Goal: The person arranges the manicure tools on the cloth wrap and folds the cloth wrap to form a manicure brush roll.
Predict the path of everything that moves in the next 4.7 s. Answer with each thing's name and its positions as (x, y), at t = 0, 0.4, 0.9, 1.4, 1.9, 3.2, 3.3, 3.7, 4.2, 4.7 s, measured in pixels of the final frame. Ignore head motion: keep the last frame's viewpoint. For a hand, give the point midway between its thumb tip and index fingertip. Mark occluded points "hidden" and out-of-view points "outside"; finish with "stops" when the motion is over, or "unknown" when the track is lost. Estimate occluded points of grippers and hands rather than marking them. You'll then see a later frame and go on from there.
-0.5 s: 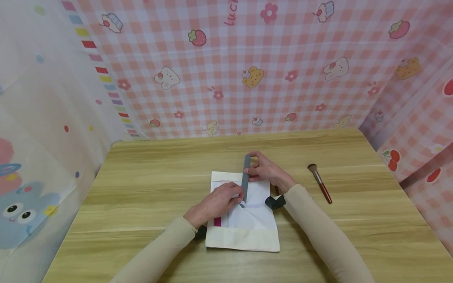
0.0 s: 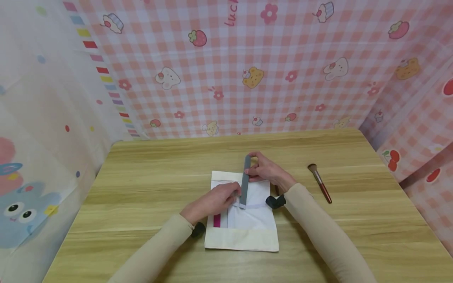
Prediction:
gray nail file: (245, 182) (244, 186) (244, 195) (243, 195) (243, 197) (243, 203) stops
right hand: (245, 162) (243, 165) (242, 169) (242, 169) (242, 170) (242, 175) stops

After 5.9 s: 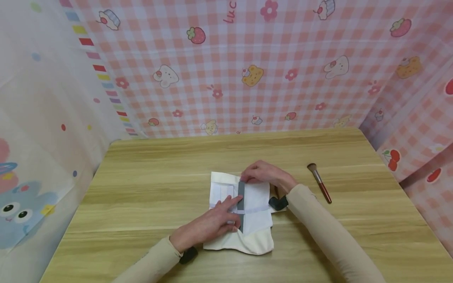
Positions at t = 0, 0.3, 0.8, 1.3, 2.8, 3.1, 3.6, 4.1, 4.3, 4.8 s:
large red-handled dusting brush: (319, 182) (319, 182) (319, 182) (319, 182) (319, 182) (319, 182) (319, 182) (321, 183) (322, 180) (319, 172)
left hand: (235, 226) (235, 228) (230, 201) (221, 202) (220, 195) (219, 195) unknown
right hand: (240, 176) (242, 170) (254, 191) (259, 194) (309, 164) (317, 166) (315, 169) (311, 173) (312, 172) (312, 161)

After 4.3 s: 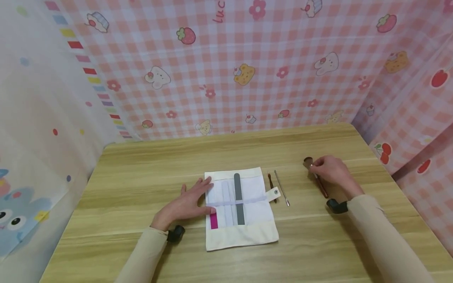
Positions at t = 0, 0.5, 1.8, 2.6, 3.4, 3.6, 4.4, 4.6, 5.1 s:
large red-handled dusting brush: (316, 176) (313, 168) (266, 167) (250, 174) (247, 179) (247, 180) (245, 188) (245, 190) (245, 195)
left hand: (214, 194) (221, 191) (242, 202) (240, 201) unknown
right hand: (307, 168) (305, 157) (265, 157) (250, 164) (246, 165) (244, 166) (242, 171) (242, 172) (243, 177)

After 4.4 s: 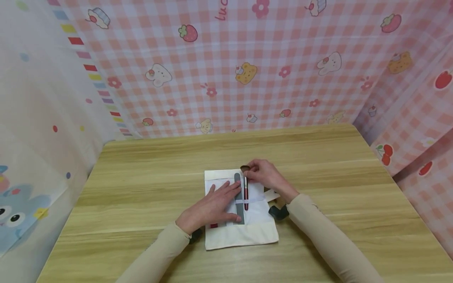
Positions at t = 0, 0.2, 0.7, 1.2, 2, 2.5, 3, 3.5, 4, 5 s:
large red-handled dusting brush: (246, 188) (245, 189) (245, 195) (246, 199) stops
metal cuticle pusher: (283, 190) (283, 190) (283, 190) (283, 190) (283, 190) (283, 190) (283, 190) (283, 190) (283, 190) (291, 185)
right hand: (243, 170) (243, 171) (244, 176) (243, 179) (243, 183) (251, 169) (270, 165) (275, 171) (275, 176) (280, 175)

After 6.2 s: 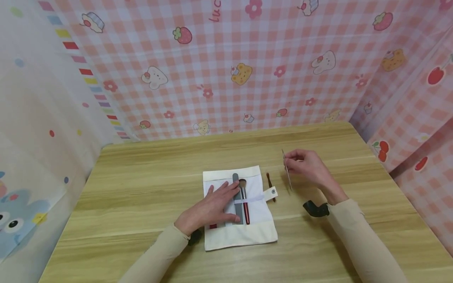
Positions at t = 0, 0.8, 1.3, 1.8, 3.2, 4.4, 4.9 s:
metal cuticle pusher: (287, 169) (274, 163) (266, 165) (256, 168) (249, 178) (249, 186) (250, 191)
right hand: (280, 159) (269, 153) (260, 154) (253, 155) (245, 164) (244, 170) (245, 173)

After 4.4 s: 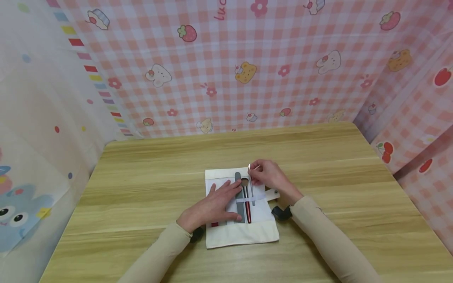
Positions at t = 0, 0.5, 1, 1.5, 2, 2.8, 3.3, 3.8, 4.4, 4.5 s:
metal cuticle pusher: (251, 186) (253, 190) (254, 196) stops
thin reddish-brown nail brush: (273, 186) (273, 186) (273, 186) (273, 186) (273, 186) (273, 186) (278, 185) (279, 177) (274, 168) (273, 167)
right hand: (247, 169) (247, 172) (248, 177) (249, 181) (259, 167) (267, 175) (270, 178) (271, 164) (271, 155) (270, 155)

